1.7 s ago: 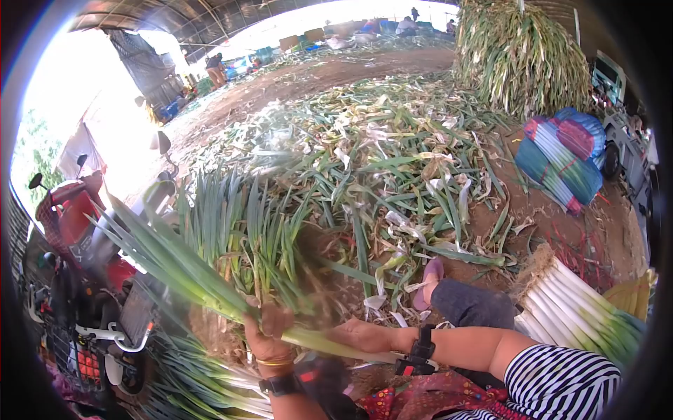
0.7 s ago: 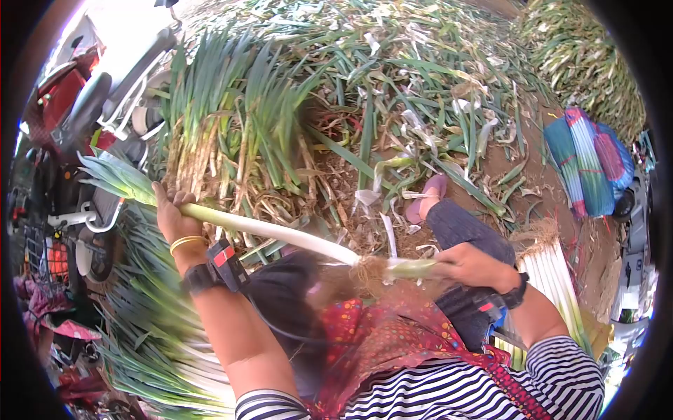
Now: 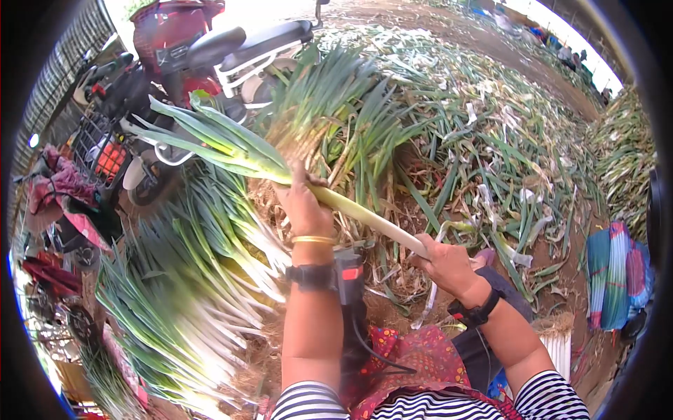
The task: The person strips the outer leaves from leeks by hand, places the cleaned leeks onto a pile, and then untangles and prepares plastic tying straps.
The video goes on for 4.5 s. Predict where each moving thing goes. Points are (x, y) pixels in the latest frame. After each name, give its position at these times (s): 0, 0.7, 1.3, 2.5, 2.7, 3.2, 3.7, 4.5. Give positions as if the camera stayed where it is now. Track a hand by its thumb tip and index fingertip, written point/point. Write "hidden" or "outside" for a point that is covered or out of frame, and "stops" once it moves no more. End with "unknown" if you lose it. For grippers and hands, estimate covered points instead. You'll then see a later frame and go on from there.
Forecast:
thick leek with broad green leaves: (300, 184) (429, 219) (495, 233) (485, 243) (502, 231) (157, 249) (207, 298) hidden
left hand: (299, 162)/(286, 163) (456, 256)/(440, 219) (490, 279)/(479, 244) (483, 297)/(478, 265) (482, 304)/(478, 289) (231, 274)/(230, 262) (247, 323)/(245, 322) (238, 321)/(232, 324)
right hand: (413, 264)/(418, 240) (438, 256)/(428, 207) (510, 289)/(501, 229) (481, 276)/(486, 230) (518, 215)/(502, 168) (344, 356)/(332, 313) (368, 356)/(359, 342) (382, 320)/(375, 309)

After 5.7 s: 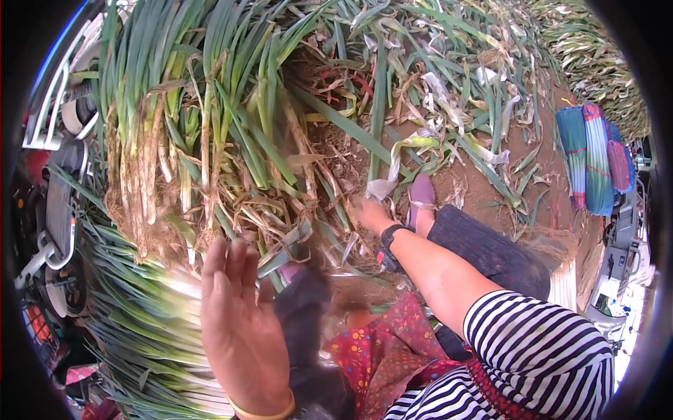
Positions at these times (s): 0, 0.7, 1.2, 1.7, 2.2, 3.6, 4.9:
slender leek with drooping leaves: (305, 147) (285, 145) hidden (588, 400) (522, 417) outside outside
left hand: (213, 283)/(221, 240) (242, 300)/(248, 256) (423, 275)/(421, 256) (569, 366)/(585, 276) outside/(510, 376) outside outside
right hand: (351, 211)/(354, 202) (333, 179)/(338, 197) (550, 411)/(537, 404) (509, 401)/(518, 367) (510, 373)/(478, 357) (552, 407)/(558, 347) (529, 380)/(541, 302)

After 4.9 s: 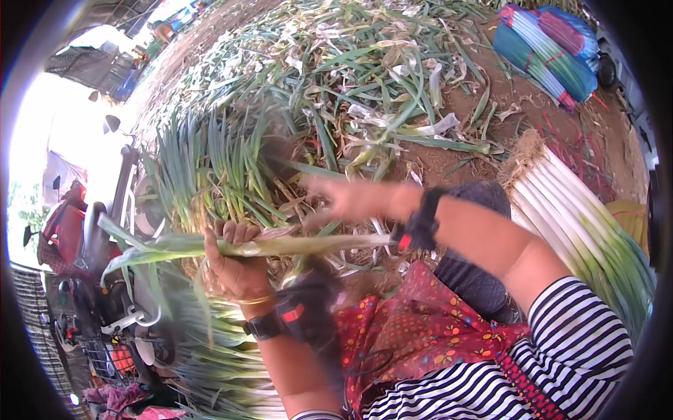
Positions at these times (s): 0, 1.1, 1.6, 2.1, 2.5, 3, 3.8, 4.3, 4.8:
slender leek with drooping leaves: (252, 248) (258, 212) (225, 261) (216, 283) (172, 310) (191, 302) (199, 314) (201, 322) (207, 330)
outer leek leaf with white sheath: hidden (345, 225) (368, 254) (390, 281) (423, 159) hidden hidden hidden hidden
left hand: (207, 230)/(219, 228) (262, 210)/(287, 210) (152, 236)/(167, 243) (150, 261)/(163, 271) (124, 324)/(134, 322) (161, 315)/(162, 303) (191, 311)/(192, 303) (203, 314)/(199, 308) (188, 331)/(187, 325)
right hand: (308, 223)/(303, 181) (347, 196)/(341, 207) (382, 281)/(394, 264) (404, 308)/(419, 291) (437, 179)/(439, 150) (227, 293)/(207, 250) (242, 313)/(235, 289) (229, 319)/(226, 303) (243, 236)/(243, 251)

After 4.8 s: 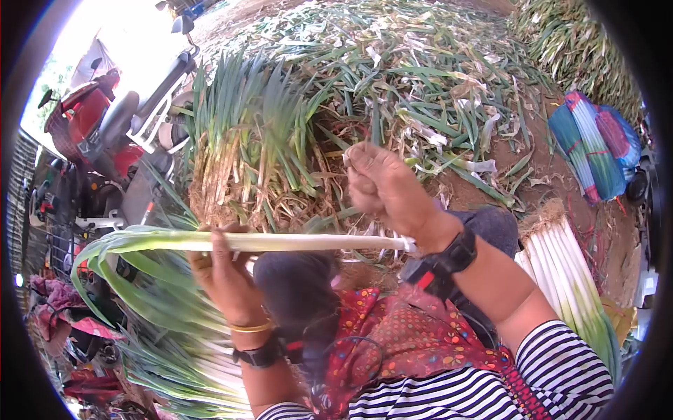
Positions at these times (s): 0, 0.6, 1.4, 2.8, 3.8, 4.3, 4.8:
slender leek with drooping leaves: (237, 241) (201, 275) (191, 273) (180, 274) hidden hidden hidden
left hand: (214, 233)/(212, 228) (155, 249)/(159, 238) (142, 245)/(151, 251) (152, 252)/(152, 251) (212, 323)/(212, 318) (256, 163)/(253, 159) (348, 122)/(346, 115)
right hand: (351, 153)/(341, 168) (335, 300)/(339, 294) (294, 307)/(277, 263) (274, 274)/(275, 265) (377, 201)/(383, 200) (446, 117)/(451, 117) (415, 103)/(417, 105)

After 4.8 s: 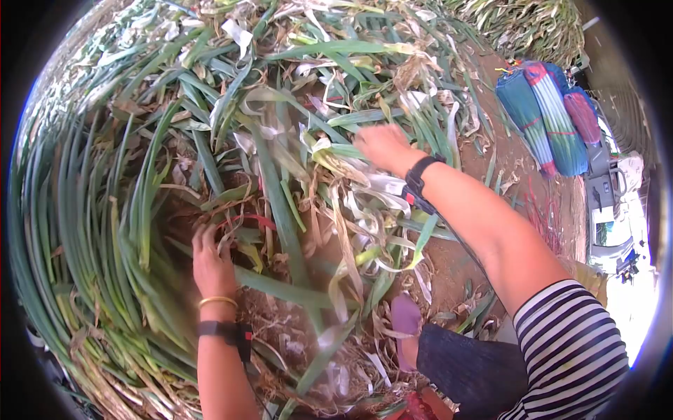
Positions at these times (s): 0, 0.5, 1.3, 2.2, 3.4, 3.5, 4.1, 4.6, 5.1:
red plastic tying strap: hidden (307, 109) (331, 165) (466, 279) hidden hidden hidden hidden hidden
red plastic tying strap: (258, 220) (244, 233) (287, 288) (338, 312) hidden hidden hidden (590, 389) hidden
left hand: (226, 246)/(216, 230) (225, 262)/(229, 269) (379, 385)/(374, 384) (334, 381)/(336, 374) unknown
right hand: (361, 142)/(362, 142) (334, 119)/(329, 102) (276, 227)/(279, 217) (444, 345)/(438, 330) unknown

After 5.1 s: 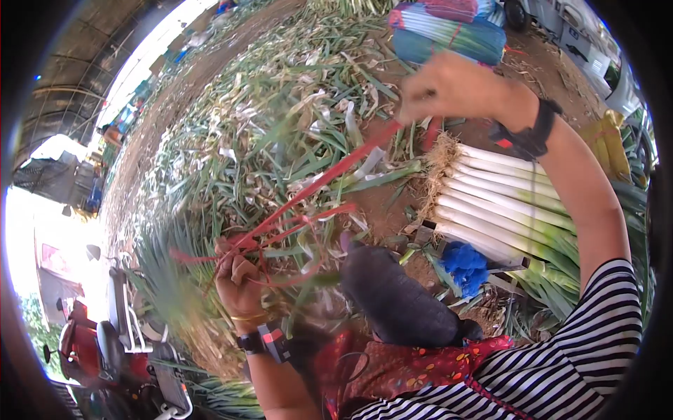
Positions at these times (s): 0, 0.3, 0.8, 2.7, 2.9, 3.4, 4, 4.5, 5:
red plastic tying strap: (342, 166) (347, 185) (547, 78) hidden hidden hidden hidden hidden hidden
red plastic tying strap: (268, 257) (260, 266) (243, 298) (234, 383) (209, 324) (265, 268) (246, 264) (257, 263) (260, 275)
left hand: (221, 255)/(215, 243) (215, 256)/(210, 259) (186, 259)/(202, 258) outside (169, 367)/(173, 366) (215, 310)/(223, 295) (246, 286)/(247, 285) (255, 286)/(256, 281) (254, 286)/(252, 288)
right hand: (410, 112)/(416, 103) (463, 133)/(471, 125) (587, 74)/(588, 73) outside (262, 288)/(248, 287) (276, 262)/(280, 268) (262, 284)/(270, 266) (263, 286)/(269, 275) (270, 300)/(274, 292)

